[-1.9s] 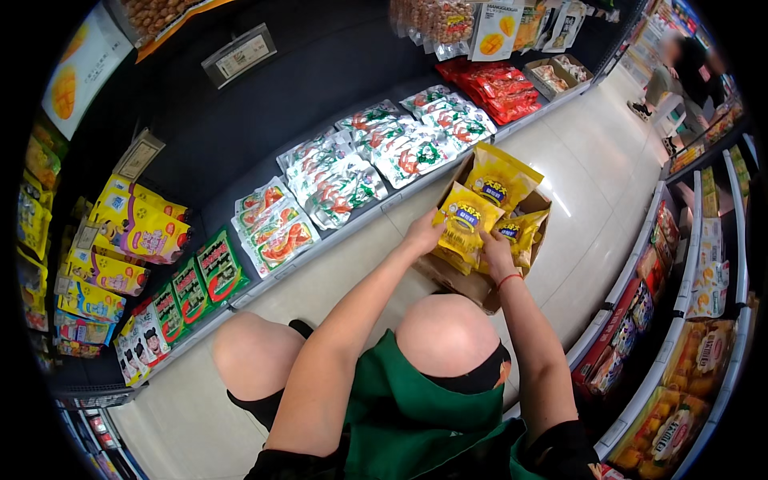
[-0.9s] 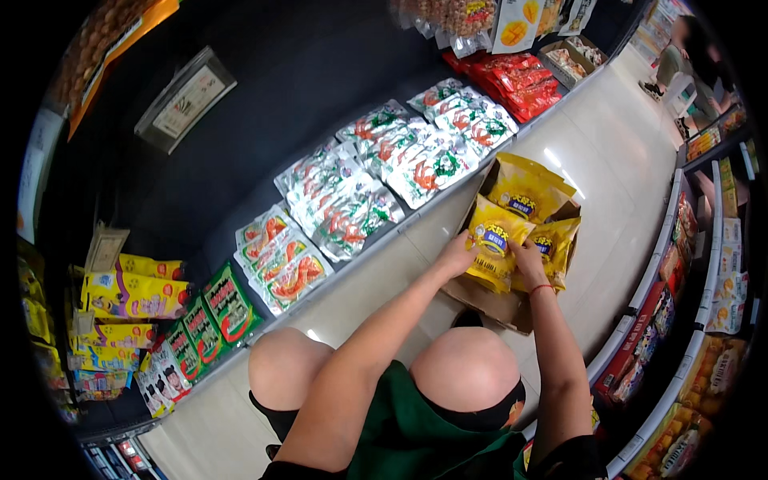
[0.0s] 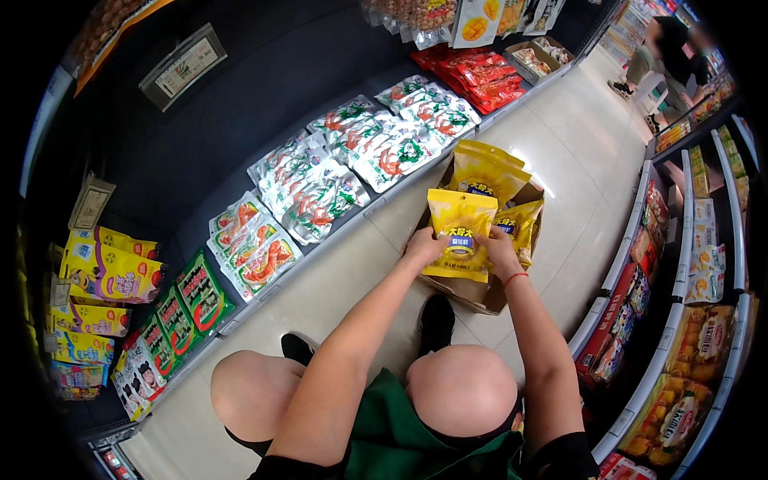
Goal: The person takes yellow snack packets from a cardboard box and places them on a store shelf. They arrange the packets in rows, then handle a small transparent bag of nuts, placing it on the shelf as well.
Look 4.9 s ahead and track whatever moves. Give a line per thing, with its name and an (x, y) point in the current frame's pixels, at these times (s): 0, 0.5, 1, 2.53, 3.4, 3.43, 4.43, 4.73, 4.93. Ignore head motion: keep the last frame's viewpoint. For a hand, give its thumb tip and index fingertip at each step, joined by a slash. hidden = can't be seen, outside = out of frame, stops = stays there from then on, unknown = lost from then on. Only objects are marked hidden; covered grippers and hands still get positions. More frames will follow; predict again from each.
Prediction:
yellow snack packet: (460, 235) (432, 200) (326, 188) (235, 130) (235, 121) (234, 122) (229, 113) (230, 116) (225, 118)
left hand: (447, 239)/(438, 234) (430, 207)/(416, 189) (333, 221)/(315, 166) (198, 97)/(203, 91) (207, 90)/(208, 76) (206, 90)/(207, 76) (200, 73)/(194, 75) (198, 78)/(192, 79) (195, 79)/(190, 80)
right hand: (475, 234)/(475, 228) (463, 195)/(452, 188) (367, 161)/(356, 150) (251, 65)/(257, 64) (253, 55)/(254, 51) (253, 56)/(252, 51) (254, 45)/(251, 42) (248, 47)/(247, 45) (244, 51)/(244, 47)

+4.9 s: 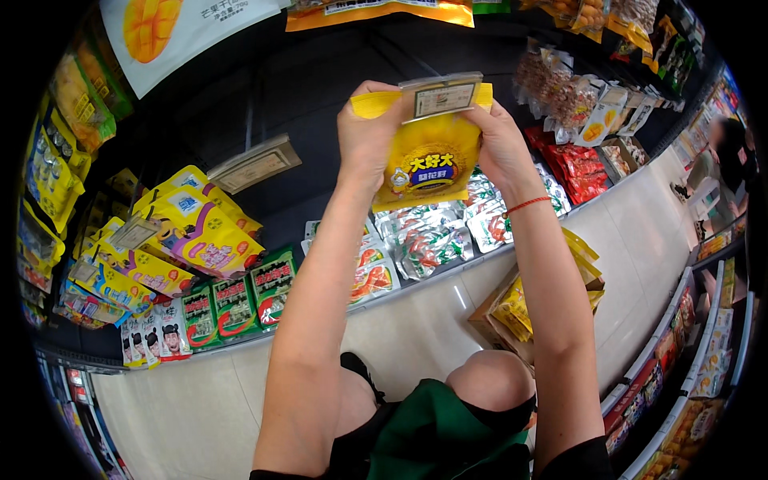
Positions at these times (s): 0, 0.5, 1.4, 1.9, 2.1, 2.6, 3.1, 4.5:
yellow snack packet: (425, 151) (413, 138) (391, 110) (385, 96) stops
yellow snack packet: (515, 304) (515, 304) (515, 304) (515, 304) (515, 304) (515, 304) (526, 299) (537, 246)
left hand: (409, 99)/(402, 97) (413, 151)/(400, 128) (381, 132)/(369, 124) (388, 166)/(362, 162) (427, 194)/(401, 188) (544, 301)/(528, 284) (519, 299)/(503, 280) (534, 253)/(524, 242)
right hand: (463, 101)/(457, 94) (449, 130)/(495, 96) (407, 135)/(427, 91) (433, 159)/(448, 110) (477, 205)/(497, 158) (538, 297)/(558, 277) (535, 306)/(551, 301) (564, 235)/(558, 223)

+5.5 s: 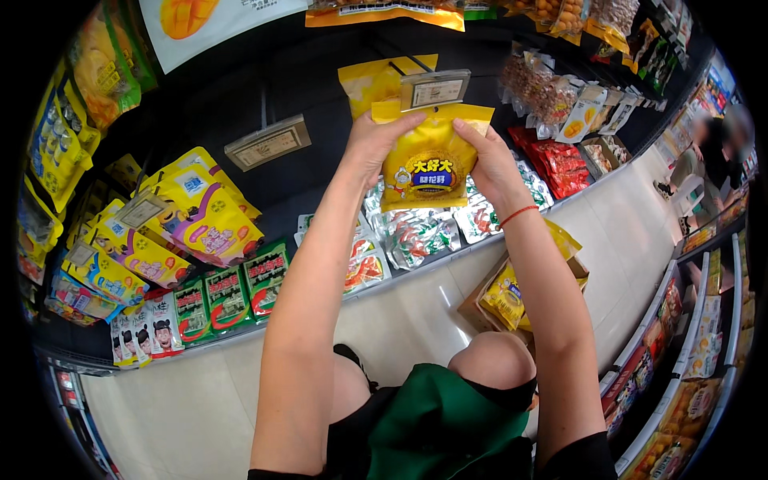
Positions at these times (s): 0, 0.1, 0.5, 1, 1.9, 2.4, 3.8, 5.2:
yellow snack packet: (428, 158) (426, 156) (425, 140) (422, 138) (400, 127) (397, 116) (394, 113) (381, 106)
left hand: (424, 115)/(416, 105) (420, 113)/(413, 103) (415, 102)/(411, 91) (411, 92)/(405, 85) (397, 151)/(385, 125) (390, 137)/(373, 118) (391, 176)/(369, 186) (512, 302)/(501, 281)
right hand: (459, 120)/(456, 117) (458, 116)/(452, 113) (459, 104)/(452, 98) (455, 99)/(450, 93) (431, 143)/(480, 101) (413, 145)/(433, 100) (414, 143)/(434, 106) (517, 303)/(532, 289)

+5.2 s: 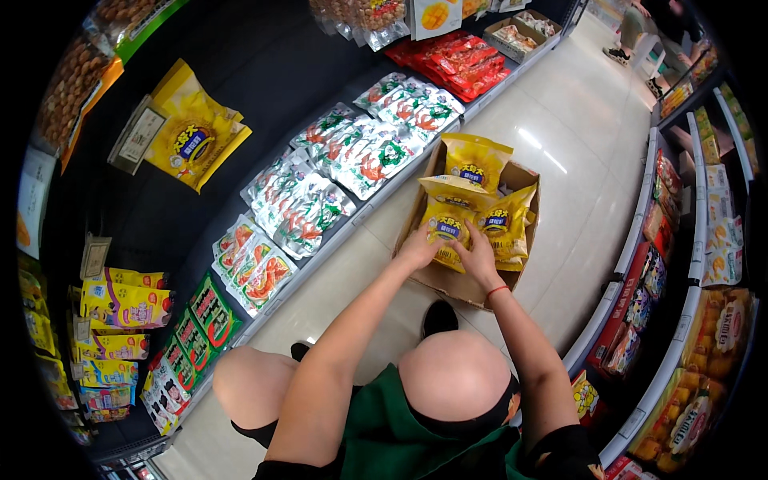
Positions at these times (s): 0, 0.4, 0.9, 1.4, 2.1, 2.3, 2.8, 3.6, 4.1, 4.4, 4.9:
yellow snack packet: (448, 228) (448, 228) (451, 237) (449, 241) (427, 225) (386, 221) (269, 203) (199, 186) (176, 177) (173, 170) (177, 167)
left hand: (447, 245)/(430, 223) (435, 242)/(416, 220) (449, 243)/(440, 243) (441, 246)/(438, 237) (424, 223)/(421, 202) (384, 218)/(381, 193) (257, 184)/(266, 172) (179, 155)/(189, 141) (164, 138)/(168, 128) (160, 130)/(159, 119) (161, 130)/(160, 122)
right hand: (454, 243)/(470, 220) (446, 238)/(461, 226) (451, 244)/(462, 231) (469, 230)/(470, 229) (453, 215)/(451, 197) (415, 200)/(413, 177) (291, 154)/(295, 140) (208, 124)/(216, 119) (197, 112)/(203, 102) (196, 98)/(199, 93) (193, 105)/(195, 100)

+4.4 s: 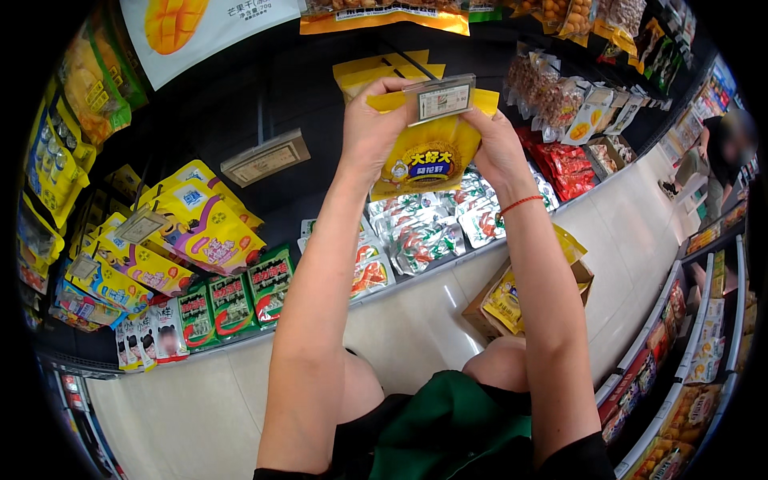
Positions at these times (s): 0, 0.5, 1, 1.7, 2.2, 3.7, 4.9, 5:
yellow snack packet: (427, 146) (421, 146) (406, 138) (401, 130) (397, 123) (397, 130) stops
left hand: (421, 100)/(416, 88) (411, 97)/(404, 88) (406, 139)/(394, 117) (392, 159)/(381, 130) (390, 149)/(373, 123) (378, 133)/(379, 128) (394, 166)/(387, 156) (395, 167)/(388, 157)
right hand: (463, 102)/(455, 96) (454, 104)/(447, 98) (440, 109)/(437, 102) (424, 115)/(424, 110) (423, 111)/(421, 108) (442, 113)/(429, 112) (430, 157)/(427, 145) (430, 159)/(427, 146)

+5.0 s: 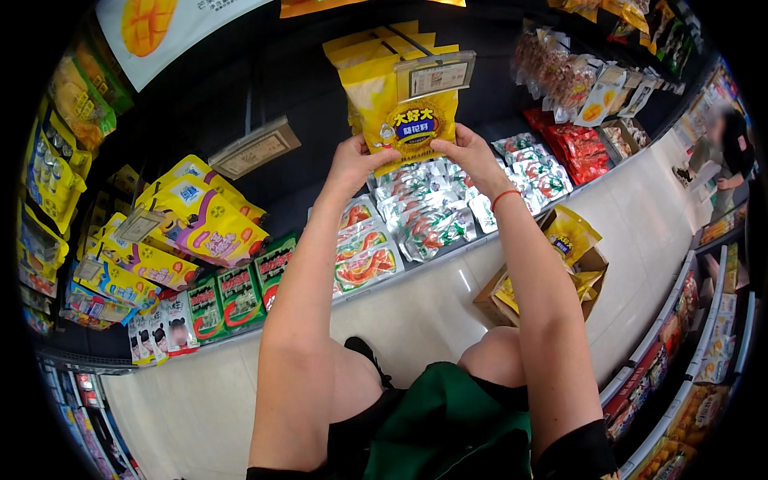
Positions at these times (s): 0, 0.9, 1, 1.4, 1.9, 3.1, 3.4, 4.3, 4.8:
yellow snack packet: (404, 113) (407, 108) (405, 108) (409, 108) (410, 110) (390, 106) stops
yellow snack packet: (506, 294) (506, 294) (506, 294) (506, 294) (506, 294) (506, 294) (506, 294) (517, 285) (526, 287)
left hand: (398, 153)/(390, 143) (369, 110)/(368, 107) (364, 109)/(365, 109) (362, 105)/(368, 108) (361, 100)/(367, 103) (519, 266)/(502, 254) (527, 292)/(511, 279) (501, 289)/(492, 277) (521, 300)/(521, 298)
right hand: (434, 143)/(432, 130) (443, 149)/(441, 143) (428, 164)/(425, 159) (385, 171)/(378, 170) (391, 175)/(383, 179) (541, 283)/(532, 281) (533, 303)/(527, 299) (515, 317)/(515, 317) (528, 318)/(523, 318)

